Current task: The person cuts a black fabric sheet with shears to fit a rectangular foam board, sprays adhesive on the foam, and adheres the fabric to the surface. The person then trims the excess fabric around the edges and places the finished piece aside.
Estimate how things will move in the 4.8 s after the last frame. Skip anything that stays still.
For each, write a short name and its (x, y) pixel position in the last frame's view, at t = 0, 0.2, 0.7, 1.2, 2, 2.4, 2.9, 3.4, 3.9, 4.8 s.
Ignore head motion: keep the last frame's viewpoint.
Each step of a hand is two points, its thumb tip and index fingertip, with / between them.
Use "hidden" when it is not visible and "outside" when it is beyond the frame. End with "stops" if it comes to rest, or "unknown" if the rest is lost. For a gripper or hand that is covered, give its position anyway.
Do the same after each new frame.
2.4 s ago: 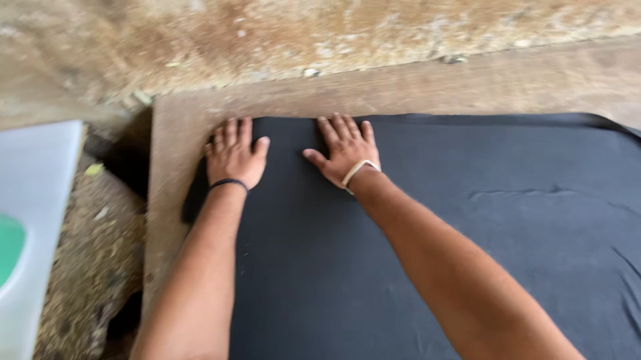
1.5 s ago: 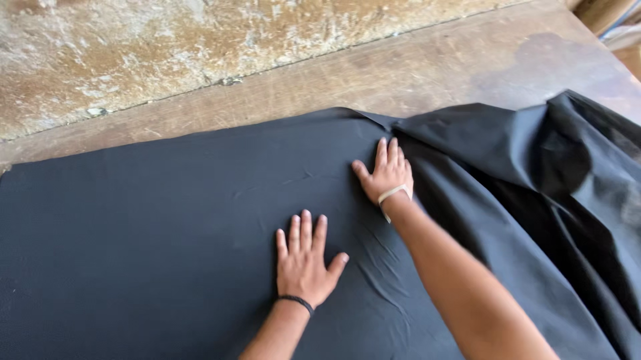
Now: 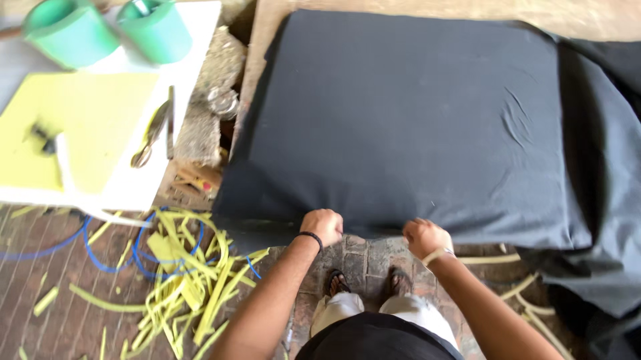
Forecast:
large metal shears: (154, 128) (154, 128) (154, 128) (154, 128) (137, 139) (180, 169) (221, 204) (231, 265) (224, 252) (228, 252)
large black fabric sheet: (601, 160) (610, 152) (474, 207) stops
left hand: (339, 237)/(338, 233) (355, 272)/(354, 262) (326, 294)/(322, 291) (200, 216)/(197, 210) (158, 156)/(162, 162) (215, 189)/(227, 192) (256, 225)/(263, 230) (245, 218)/(245, 202) (247, 209)/(248, 207) (248, 208)/(247, 207)
right hand: (409, 235)/(407, 236) (425, 255)/(423, 254) (398, 215)/(394, 191) (285, 205)/(284, 179) (262, 201)/(268, 176) (249, 207)/(249, 204) (242, 231)/(242, 236) (247, 285)/(254, 304) (237, 272)/(247, 295) (239, 276)/(250, 296)

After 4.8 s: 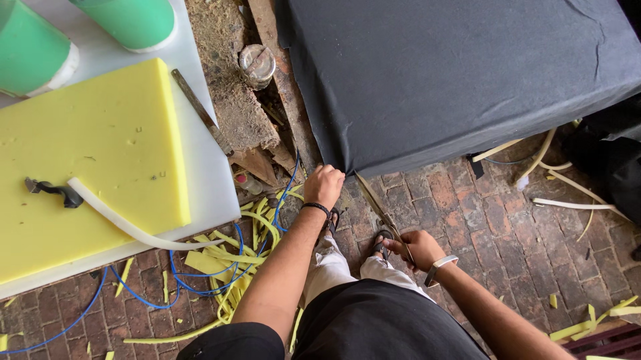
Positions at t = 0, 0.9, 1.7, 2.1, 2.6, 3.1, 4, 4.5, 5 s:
large metal shears: (384, 217) (413, 170) (394, 175) (377, 199) (385, 209) (357, 168) (320, 26) (333, 28) (486, 120)
black fabric offcut strip: hidden hidden hidden hidden hidden hidden (310, 114) (295, 112) (380, 71)
left hand: (342, 177)/(341, 176) (337, 175)/(329, 168) (335, 180)/(329, 179) (336, 183)/(327, 183) (329, 179)/(321, 183) (323, 183)/(317, 181) (322, 202)/(317, 200) (290, 191)/(284, 188) (410, 125)/(407, 121)
right hand: (384, 243)/(400, 257) (435, 196)/(450, 178) (419, 197)/(419, 174) (403, 214)/(414, 206) (391, 231)/(388, 236) (354, 191)/(362, 206) (314, 40)/(323, 56) (327, 50)/(339, 60) (471, 146)/(474, 157)

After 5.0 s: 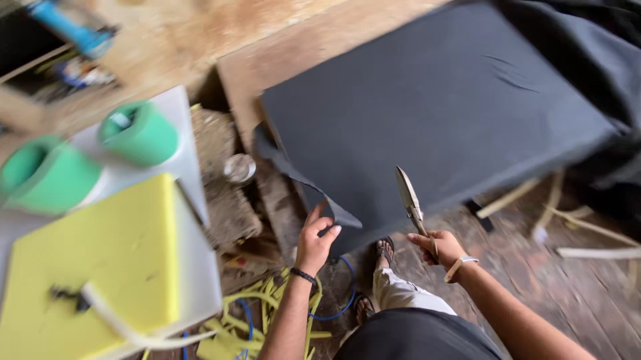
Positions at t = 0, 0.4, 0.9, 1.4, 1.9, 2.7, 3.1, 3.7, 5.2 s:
large metal shears: (415, 213) (560, 255) outside (638, 198) (638, 178) (632, 173) (630, 174) (603, 169) (519, 85)
large black fabric sheet: (591, 60) (591, 60) (591, 60) (591, 60) (591, 60) (591, 60) (591, 60) (591, 60) (636, 42)
black fabric offcut strip: (306, 185) (472, 222) outside hidden hidden hidden hidden hidden hidden
left hand: (338, 229)/(336, 224) (536, 259)/(541, 251) (623, 237)/(620, 219) (572, 162)/(577, 143) (566, 161)/(581, 141) (557, 160)/(567, 139) (555, 157)/(563, 135) (559, 141)/(556, 130) (624, 80)/(600, 91)
right hand: (409, 235)/(416, 245) (539, 275)/(543, 290) outside outside outside outside outside (616, 188)/(620, 200) (520, 101)/(525, 107)

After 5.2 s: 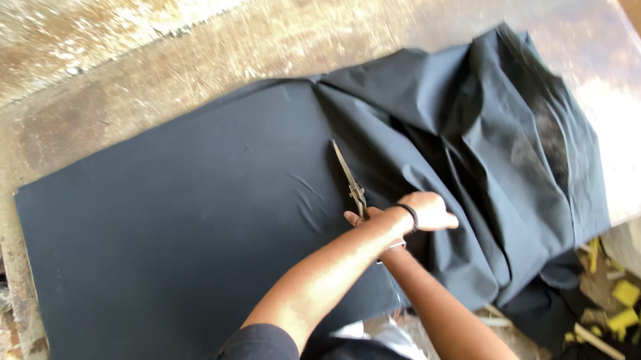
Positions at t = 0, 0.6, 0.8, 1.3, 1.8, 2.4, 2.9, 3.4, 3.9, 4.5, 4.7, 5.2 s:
large metal shears: (356, 190) (309, 115) (314, 117) (407, 148) (400, 238) (414, 266) (394, 286) (311, 325) (237, 357) (243, 346) (234, 345) (211, 359)
large black fabric sheet: (486, 165) (453, 140) (438, 135) (468, 153) (467, 170) (443, 167) (451, 181) (431, 180) (382, 203) (296, 289) (279, 273) (249, 275)
left hand: (453, 223)/(436, 220) (460, 219)/(448, 218) (432, 186)/(441, 181) (323, 240)/(314, 208) (356, 283)/(332, 272) (375, 298)/(368, 302) (382, 300)/(376, 304) (395, 313)/(391, 316) (374, 334)/(371, 326) (215, 346)/(218, 340) (223, 343)/(227, 336) (231, 343)/(238, 338)
right hand: (346, 219)/(361, 217) (298, 140)/(323, 144) (310, 140)/(327, 152) (393, 156)/(405, 168) (413, 255)/(433, 256) (441, 274)/(458, 266) (418, 294)/(432, 285) (327, 332)/(345, 317) outside/(271, 350) (262, 352)/(279, 339) (254, 352)/(270, 340) outside/(250, 353)

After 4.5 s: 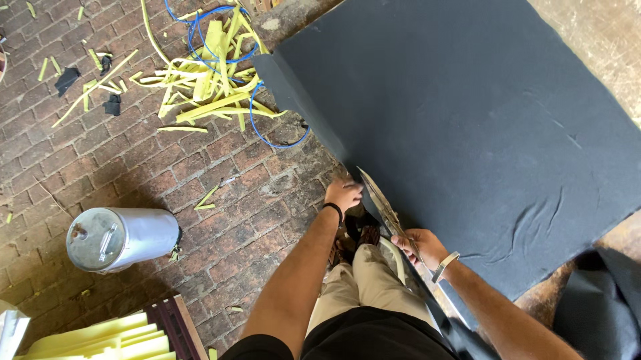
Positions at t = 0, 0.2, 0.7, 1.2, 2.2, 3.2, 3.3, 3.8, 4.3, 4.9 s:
large metal shears: (390, 216) (390, 209) (377, 191) (317, 117) (436, 180) outside outside (428, 283) (481, 243) (418, 249)
rectangular foam board covered in black fabric: (461, 130) (461, 130) (461, 130) (461, 130) (462, 131) (458, 189) (481, 156) (456, 108) (458, 131) (474, 170)
large black fabric sheet: (601, 310) (607, 295) (607, 280) (543, 326) outside stops
left hand: (361, 183)/(356, 180) (360, 188)/(359, 187) (366, 196)/(366, 200) (363, 206)/(360, 211) (358, 132)/(353, 141) (412, 73)/(417, 50) (375, 47)/(382, 19) (349, 172)/(321, 153) (341, 189)/(339, 187) (304, 142)/(304, 138)
right hand: (393, 237)/(404, 249) (392, 230)/(403, 242) (378, 214)/(392, 227) (315, 135)/(329, 147) (416, 193)/(408, 208) outside outside (411, 282)/(397, 296) (459, 240)/(439, 241) (387, 233)/(381, 241)

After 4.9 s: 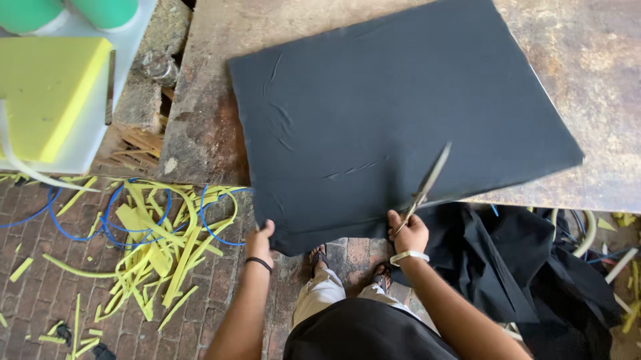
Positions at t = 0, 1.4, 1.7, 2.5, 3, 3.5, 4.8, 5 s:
large metal shears: (421, 195) (371, 193) (417, 201) (554, 253) (541, 255) (518, 249) (386, 221) (367, 216)
rectangular foam board covered in black fabric: (391, 115) (387, 142) (366, 134) (370, 126) stops
narrow black fabric offcut strip: hidden hidden hidden (421, 231) (419, 236) (418, 238) (317, 214) (317, 216)
left hand: (272, 221)/(268, 219) (303, 218)/(303, 214) (286, 204)/(281, 204) (463, 239)/(460, 242) (476, 243)/(474, 245) (481, 251)/(477, 252) (339, 215)/(341, 219) (343, 221)/(343, 225)
right hand: (392, 209)/(395, 218) (361, 218)/(370, 226) (406, 227)/(411, 233) (589, 271)/(596, 277) (573, 273)/(578, 277) (544, 266)/(556, 269) (402, 239)/(414, 240) (381, 232)/(393, 233)

